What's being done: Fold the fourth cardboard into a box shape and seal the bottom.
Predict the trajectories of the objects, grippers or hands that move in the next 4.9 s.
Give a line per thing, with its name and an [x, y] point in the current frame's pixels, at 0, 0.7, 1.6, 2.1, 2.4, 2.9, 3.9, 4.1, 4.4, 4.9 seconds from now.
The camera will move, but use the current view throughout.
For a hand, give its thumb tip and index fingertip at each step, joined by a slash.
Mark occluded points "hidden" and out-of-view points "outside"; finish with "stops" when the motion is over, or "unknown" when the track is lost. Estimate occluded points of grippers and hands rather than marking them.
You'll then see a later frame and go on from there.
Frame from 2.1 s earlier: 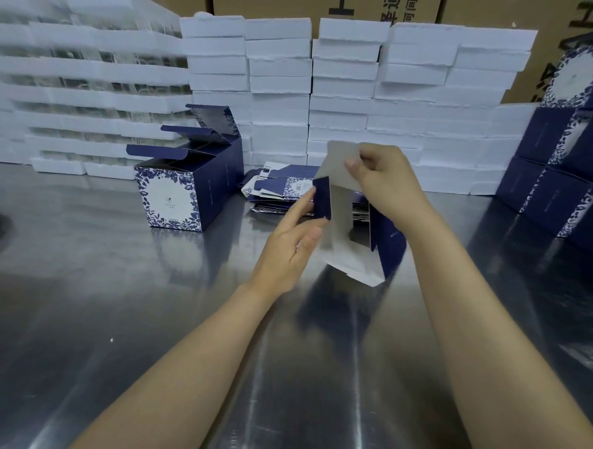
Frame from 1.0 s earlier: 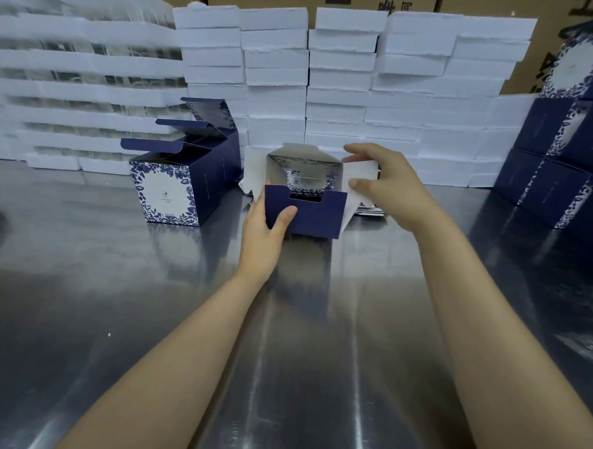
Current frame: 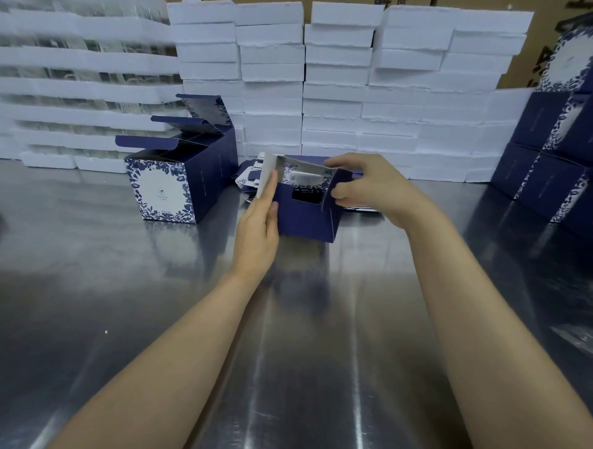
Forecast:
navy floral cardboard box: [308, 196] [326, 190] [333, 187] [335, 185] [333, 187] [331, 185] [305, 190] [305, 190] [301, 188] [315, 204]
left hand: [273, 206]/[269, 169] [286, 212]/[298, 173] [319, 226]/[310, 175] [319, 223]/[300, 175] [319, 218]/[303, 179] [316, 224]/[289, 171] [246, 233]/[251, 204] [243, 221]/[246, 202] [244, 190]/[258, 181] [300, 211]/[279, 189]
right hand: [333, 190]/[322, 167] [356, 130]/[374, 174] [330, 179]/[341, 145] [325, 185]/[340, 138] [327, 180]/[342, 132] [363, 135]/[353, 133] [347, 237]/[344, 204] [352, 226]/[349, 205] [336, 227]/[332, 205] [344, 195]/[309, 206]

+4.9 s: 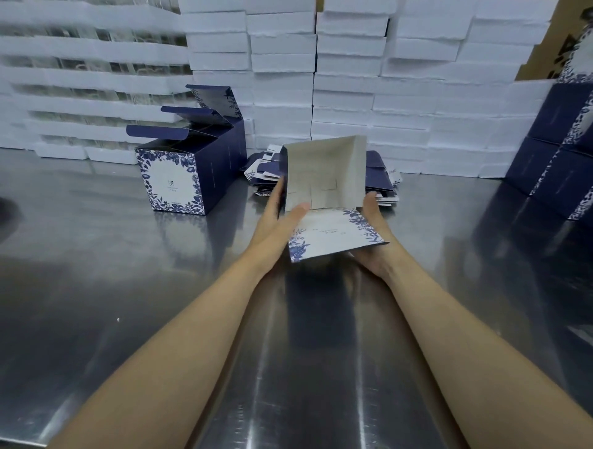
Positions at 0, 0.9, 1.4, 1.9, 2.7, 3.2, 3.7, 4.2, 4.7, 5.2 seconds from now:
navy floral cardboard box: [326, 196] [301, 200] [304, 190] [304, 190] [326, 206] [326, 218] [326, 224] [327, 220] [327, 214] [334, 215]
left hand: [310, 203]/[289, 181] [254, 181]/[271, 207] [199, 188]/[228, 188] [236, 181]/[266, 185] [315, 194]/[290, 162] [291, 187]/[297, 200] [286, 180]/[298, 196] [298, 192]/[289, 172] [299, 203]/[291, 171] [312, 201]/[294, 157]
right hand: [356, 188]/[320, 198] [350, 207]/[344, 202] [341, 207]/[335, 204] [358, 201]/[348, 191] [360, 188]/[362, 176] [354, 166]/[349, 157] [358, 180]/[351, 169] [363, 160]/[340, 173] [329, 218]/[320, 184] [347, 162]/[342, 173]

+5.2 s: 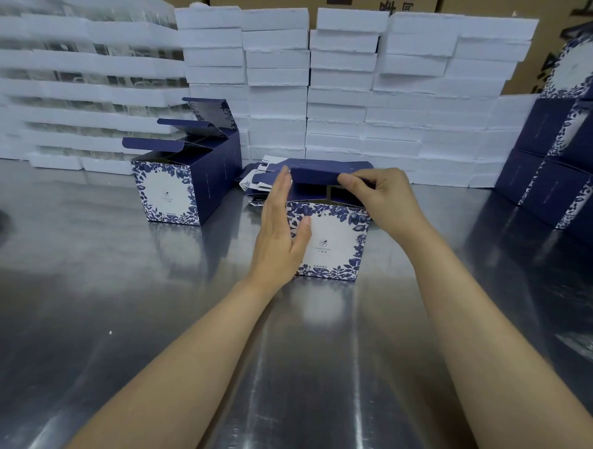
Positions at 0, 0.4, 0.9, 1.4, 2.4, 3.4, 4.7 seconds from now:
navy floral cardboard box: [325, 228] [325, 229] [324, 229] [328, 230] [338, 228] [345, 219] [326, 224]
left hand: [305, 212]/[287, 170] [309, 214]/[301, 178] [307, 213]/[305, 192] [305, 215]/[310, 198] [308, 221]/[316, 196] [311, 224]/[319, 194] [290, 194]/[287, 177]
right hand: [339, 175]/[334, 185] [323, 177]/[321, 173] [317, 182]/[318, 173] [317, 180]/[314, 183] [313, 178]/[313, 181] [371, 175]/[375, 167] [342, 182]/[340, 181]

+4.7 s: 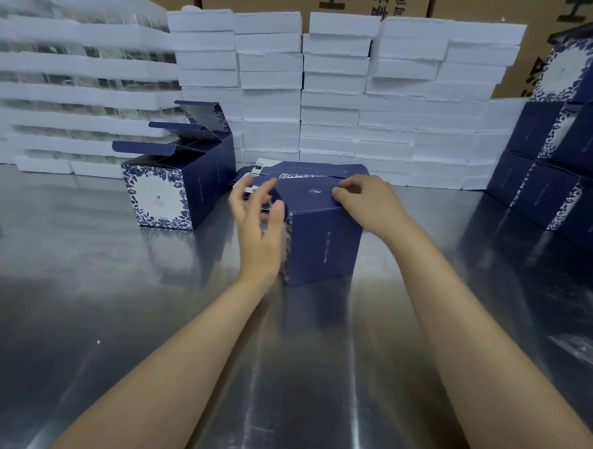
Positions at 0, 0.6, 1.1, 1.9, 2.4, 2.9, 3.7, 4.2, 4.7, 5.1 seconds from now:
navy floral cardboard box: [320, 229] [307, 229] [310, 233] [313, 238] [322, 251] [318, 239] [306, 232] [308, 236] [311, 239] [325, 231]
left hand: [283, 198]/[280, 180] [288, 201]/[287, 193] [289, 202]/[289, 194] [286, 203]/[292, 196] [272, 208]/[294, 197] [266, 206]/[280, 203] [279, 204]/[288, 194] [278, 205]/[292, 198] [282, 200]/[295, 196] [292, 199]/[298, 191]
right hand: [336, 185]/[334, 185] [339, 203]/[333, 178] [341, 195]/[339, 197] [357, 191]/[362, 196] [350, 204]/[331, 199] [345, 197]/[344, 196] [334, 196]/[335, 183] [340, 195]/[337, 182] [350, 191]/[357, 200] [367, 195]/[355, 185]

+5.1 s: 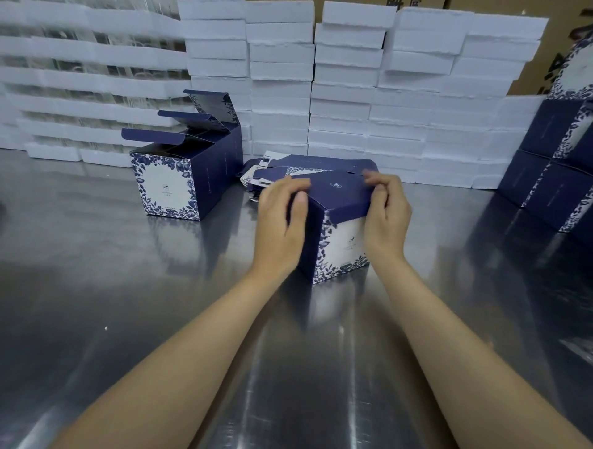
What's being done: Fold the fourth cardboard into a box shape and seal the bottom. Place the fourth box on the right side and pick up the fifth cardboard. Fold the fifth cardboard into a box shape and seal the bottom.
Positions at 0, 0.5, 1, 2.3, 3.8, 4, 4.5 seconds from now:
navy floral cardboard box: [334, 226] [325, 228] [468, 209] [423, 160] stops
navy floral cardboard box blank: [313, 167] [313, 167] [313, 167] [313, 167] [312, 174] [323, 163] [354, 191]
left hand: [302, 192]/[308, 184] [302, 193]/[309, 192] [450, 202]/[455, 191] [417, 204]/[428, 193] [293, 227]/[310, 233] [291, 225]/[308, 230] [276, 204]/[274, 195]
right hand: [378, 190]/[367, 179] [351, 204]/[345, 202] [496, 211]/[500, 194] [419, 192]/[416, 187] [328, 212]/[327, 186] [342, 184]/[338, 169] [397, 139]/[398, 95]

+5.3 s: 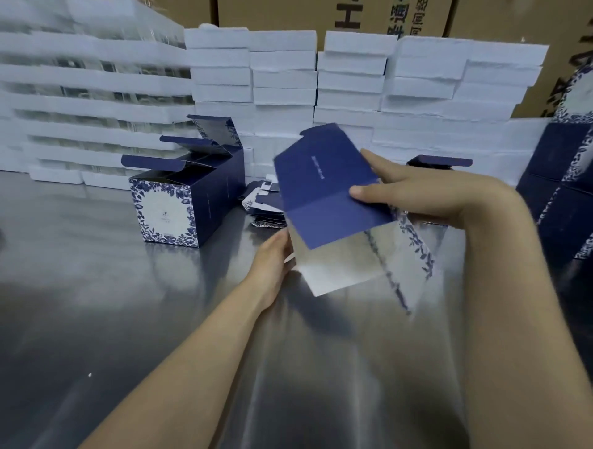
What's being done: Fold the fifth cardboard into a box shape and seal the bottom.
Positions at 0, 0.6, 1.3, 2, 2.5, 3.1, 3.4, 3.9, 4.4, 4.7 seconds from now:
navy floral cardboard box blank: [345, 213] [316, 262] [323, 286] [352, 264] [320, 191] [308, 211] [296, 221] [303, 217] [312, 216] [315, 203]
left hand: [296, 233]/[314, 226] [248, 231]/[253, 219] [303, 265]/[291, 247] [269, 230]/[268, 208] [249, 211]/[266, 207] [281, 228]/[280, 219] [286, 243]/[275, 227] [267, 234]/[269, 239] [297, 245]/[282, 241] [302, 270]/[311, 223]
right hand: [352, 198]/[345, 162] [309, 260]/[305, 251] [316, 261]/[335, 243] [380, 213]/[377, 207] [371, 226]/[358, 220] [342, 249]/[343, 213] [362, 247]/[342, 226] [374, 262]/[335, 214] [344, 259]/[332, 226] [331, 262]/[313, 234]

